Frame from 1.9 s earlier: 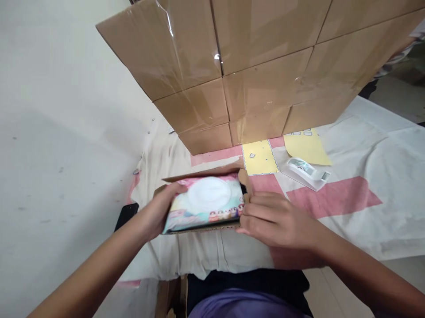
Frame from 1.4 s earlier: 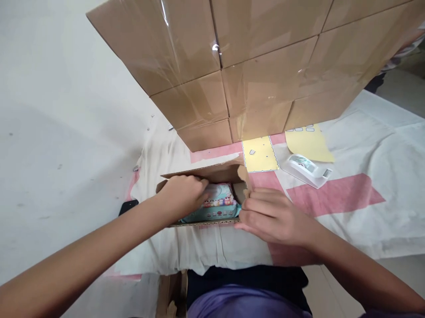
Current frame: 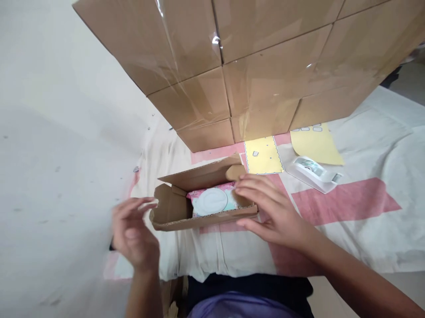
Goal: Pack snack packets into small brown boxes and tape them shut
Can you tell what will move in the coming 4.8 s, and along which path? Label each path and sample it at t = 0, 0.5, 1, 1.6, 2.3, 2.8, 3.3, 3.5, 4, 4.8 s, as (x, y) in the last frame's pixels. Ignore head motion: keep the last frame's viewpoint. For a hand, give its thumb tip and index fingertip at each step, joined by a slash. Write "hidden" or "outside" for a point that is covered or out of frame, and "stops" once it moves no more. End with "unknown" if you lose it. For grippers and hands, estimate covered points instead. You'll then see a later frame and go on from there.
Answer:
small brown cardboard box: (203, 198) (209, 198) (210, 199) (210, 199) (208, 200) (207, 201) (208, 200) (209, 200) (201, 197) (194, 205)
piece of clear tape: hidden hidden hidden hidden hidden hidden hidden (336, 188) (214, 193) (207, 187)
left hand: (125, 228)/(143, 189) (178, 208)/(177, 185) (207, 225)/(203, 195) (205, 223)/(203, 196) (206, 223)/(200, 196) (201, 220)/(199, 195) unknown
right hand: (235, 221)/(234, 195) (241, 200)/(229, 164) (327, 171)/(335, 178) (316, 173)/(334, 178) (346, 175)/(352, 189) (340, 177)/(354, 191) (335, 183)/(351, 191) (332, 184)/(347, 195) (223, 205)/(228, 202) (209, 194)/(216, 180)

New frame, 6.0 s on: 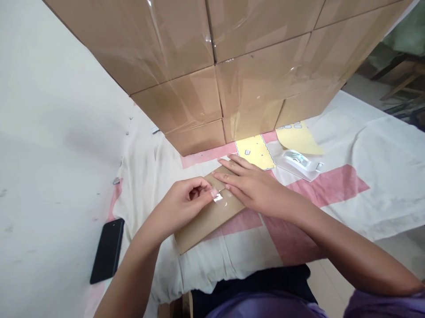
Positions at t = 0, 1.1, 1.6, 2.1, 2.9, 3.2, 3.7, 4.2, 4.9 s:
small brown cardboard box: (207, 210) (212, 206) (221, 202) (221, 201) (218, 201) (220, 203) (216, 206) (216, 213) (223, 207)
small blue-edged label sticker: (248, 152) (248, 152) (248, 152) (248, 152) (265, 202) (268, 198) (264, 191) (263, 202) (254, 198)
left hand: (216, 192)/(211, 202) (218, 200)/(198, 196) (217, 200)/(196, 198) (215, 201)/(195, 199) (214, 201)/(194, 199) (212, 203)/(193, 201) (202, 212)/(193, 209) (200, 217)/(195, 214) (201, 220)/(195, 216)
right hand: (228, 185)/(215, 176) (224, 207)/(215, 178) (252, 151)/(247, 150) unknown

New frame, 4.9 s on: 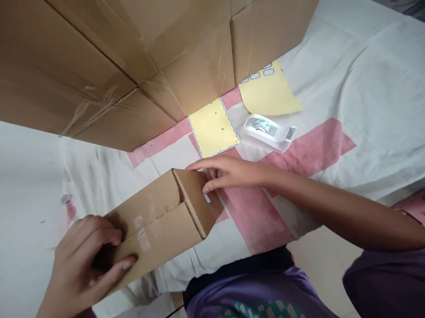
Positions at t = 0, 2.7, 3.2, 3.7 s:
small brown cardboard box: hidden (25, 71) (12, 85) outside
right hand: (203, 194)/(185, 177) (5, 123)/(7, 106) (20, 93)/(30, 96) outside

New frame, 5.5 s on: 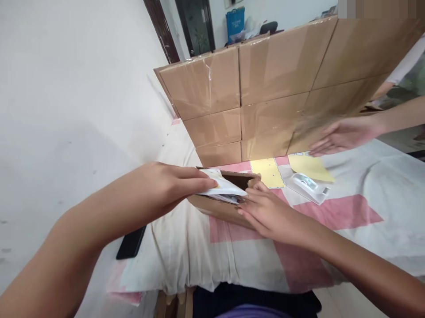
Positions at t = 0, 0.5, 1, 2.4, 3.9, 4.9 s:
right hand: (239, 208)/(240, 214) (238, 217)/(239, 219) (243, 214)/(242, 214) (305, 173)/(297, 175) (330, 190)/(337, 196) (327, 191)/(345, 202)

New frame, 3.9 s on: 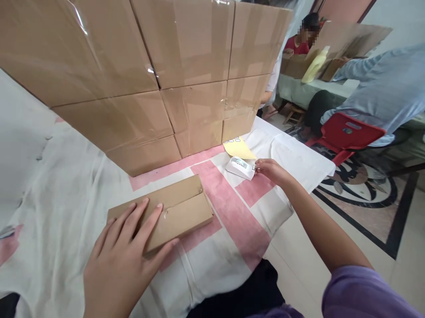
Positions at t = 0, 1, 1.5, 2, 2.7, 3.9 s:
small brown cardboard box: (163, 216) (161, 215) (159, 215) (167, 212) (177, 209) (193, 211)
piece of clear tape: hidden hidden hidden (254, 170) (217, 187) (177, 192)
left hand: (170, 236)/(159, 205) (165, 240)/(158, 204) (163, 241)/(157, 203) unknown
right hand: (256, 166)/(260, 169) (254, 167)/(265, 171) (256, 168)/(267, 172) (257, 168)/(267, 171) (224, 190)/(228, 195) (180, 198)/(188, 194)

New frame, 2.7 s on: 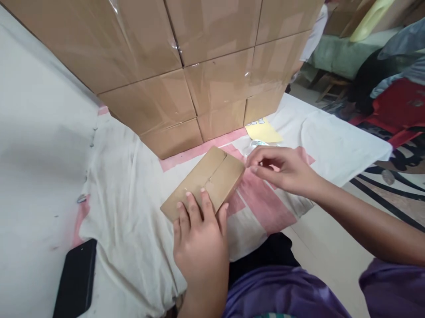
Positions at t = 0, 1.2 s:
small brown cardboard box: (205, 185) (218, 189)
piece of clear tape: (244, 164) (204, 170)
left hand: (220, 211)/(201, 191) (248, 217)/(227, 189)
right hand: (252, 168)/(256, 172) (208, 174)/(216, 171)

